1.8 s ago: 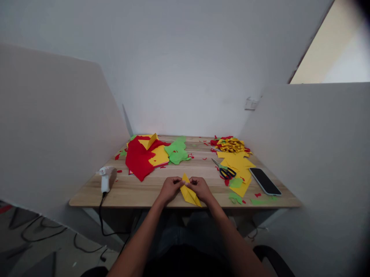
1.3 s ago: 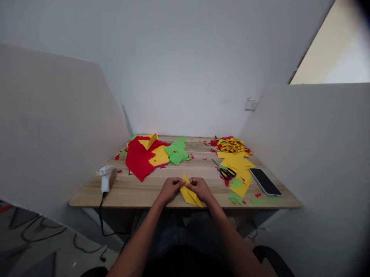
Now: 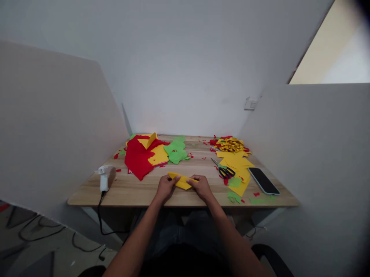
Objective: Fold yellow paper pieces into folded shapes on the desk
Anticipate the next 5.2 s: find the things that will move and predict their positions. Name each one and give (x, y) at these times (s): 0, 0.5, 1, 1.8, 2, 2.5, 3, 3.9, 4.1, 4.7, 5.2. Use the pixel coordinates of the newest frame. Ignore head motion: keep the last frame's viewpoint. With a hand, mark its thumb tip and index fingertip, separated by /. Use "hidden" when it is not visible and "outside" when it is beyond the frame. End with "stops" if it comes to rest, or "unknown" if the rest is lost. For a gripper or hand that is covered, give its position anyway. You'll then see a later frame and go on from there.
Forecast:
folded yellow paper: (183, 182) (185, 182) (185, 182) (188, 178) (187, 178) (187, 179) (188, 179) (188, 176) stops
right hand: (187, 181)/(189, 184) (190, 176)/(192, 182) (190, 177)/(192, 182) (188, 176)/(189, 177) (195, 173)/(194, 181) (197, 172)/(195, 171) (198, 172)/(196, 173) (189, 176)/(190, 180) (195, 174)/(195, 181) (187, 178)/(188, 176) (204, 171)/(201, 175)

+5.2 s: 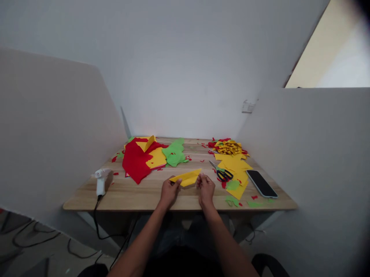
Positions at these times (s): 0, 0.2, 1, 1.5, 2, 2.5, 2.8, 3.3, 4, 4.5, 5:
folded yellow paper: (187, 178) (187, 180) (187, 184) (185, 186) (186, 186) (189, 182) stops
right hand: (201, 174)/(198, 178) (189, 179)/(189, 177) (191, 179)/(191, 180) (187, 183)/(188, 184) (188, 181)/(190, 184) (188, 180)/(189, 178) (188, 180)/(188, 181) (189, 179)/(188, 182) (190, 177)/(188, 181) (191, 176)/(188, 183) (188, 179)/(187, 179)

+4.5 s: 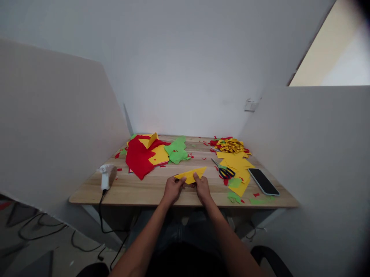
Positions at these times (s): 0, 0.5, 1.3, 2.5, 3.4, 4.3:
folded yellow paper: (191, 175) (192, 177) (191, 178) (187, 179) (188, 191) (186, 191)
left hand: (187, 178)/(186, 180) (187, 178)/(186, 182) (187, 179)/(186, 181) (181, 176)/(179, 174) (182, 192)/(183, 186) (185, 180)/(183, 175)
right hand: (194, 173)/(190, 179) (190, 175)/(190, 176) (205, 175)/(205, 170) (194, 177)/(194, 174) (193, 189)/(195, 179) (201, 206)/(186, 193)

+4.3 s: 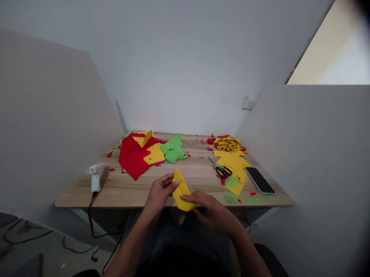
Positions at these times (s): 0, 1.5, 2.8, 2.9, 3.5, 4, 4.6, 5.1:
folded yellow paper: (182, 193) (192, 209) (198, 217) (196, 218) (193, 226) (195, 220) (211, 242) (196, 232)
left hand: (182, 182)/(180, 176) (189, 200)/(184, 192) (182, 202)/(182, 202) (184, 203)/(184, 204) (188, 206)/(189, 210) (195, 210)/(189, 216) (199, 219)/(191, 227) (184, 197)/(179, 208)
right hand: (198, 210)/(183, 197) (192, 205)/(194, 212) (202, 215)/(195, 205) (194, 220)/(192, 209) (190, 217)/(191, 225) (195, 208)/(194, 215) (200, 198)/(204, 204) (199, 220)/(192, 216)

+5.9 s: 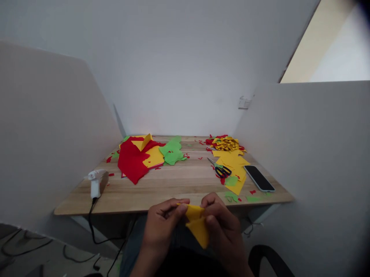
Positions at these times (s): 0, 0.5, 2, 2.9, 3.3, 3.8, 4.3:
folded yellow paper: (197, 222) (197, 214) (203, 222) (199, 226) (201, 230) (197, 221) (194, 214)
left hand: (189, 205)/(189, 206) (186, 206)/(194, 203) (194, 214)/(195, 211) (189, 207)/(191, 211) (194, 216)/(197, 219) (191, 208)/(192, 216) (190, 204)/(189, 212)
right hand: (205, 215)/(203, 225) (200, 209)/(205, 218) (205, 214)/(209, 224) (198, 214)/(198, 220) (199, 219)/(200, 226) (201, 210)/(205, 220) (193, 209)/(196, 237)

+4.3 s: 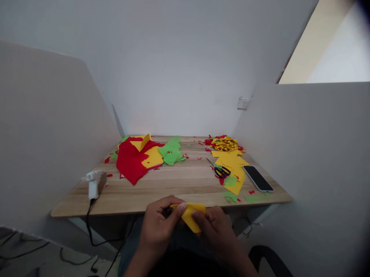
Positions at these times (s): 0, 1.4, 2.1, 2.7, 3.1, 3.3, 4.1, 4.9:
folded yellow paper: (193, 215) (191, 216) (187, 210) (186, 202) (187, 206) (186, 210) (191, 205) (192, 207)
left hand: (188, 205)/(188, 213) (187, 205)/(186, 213) (170, 196)/(172, 202) (181, 194)/(176, 209) (183, 199)/(175, 214) (183, 201)/(177, 214) (187, 206)/(188, 217) (185, 204)/(192, 210)
right hand: (192, 210)/(195, 238) (196, 198)/(196, 222) (191, 215)/(194, 242) (194, 204)/(195, 229) (191, 194)/(192, 214) (188, 195)/(195, 211) (193, 202)/(194, 210) (197, 200)/(199, 208)

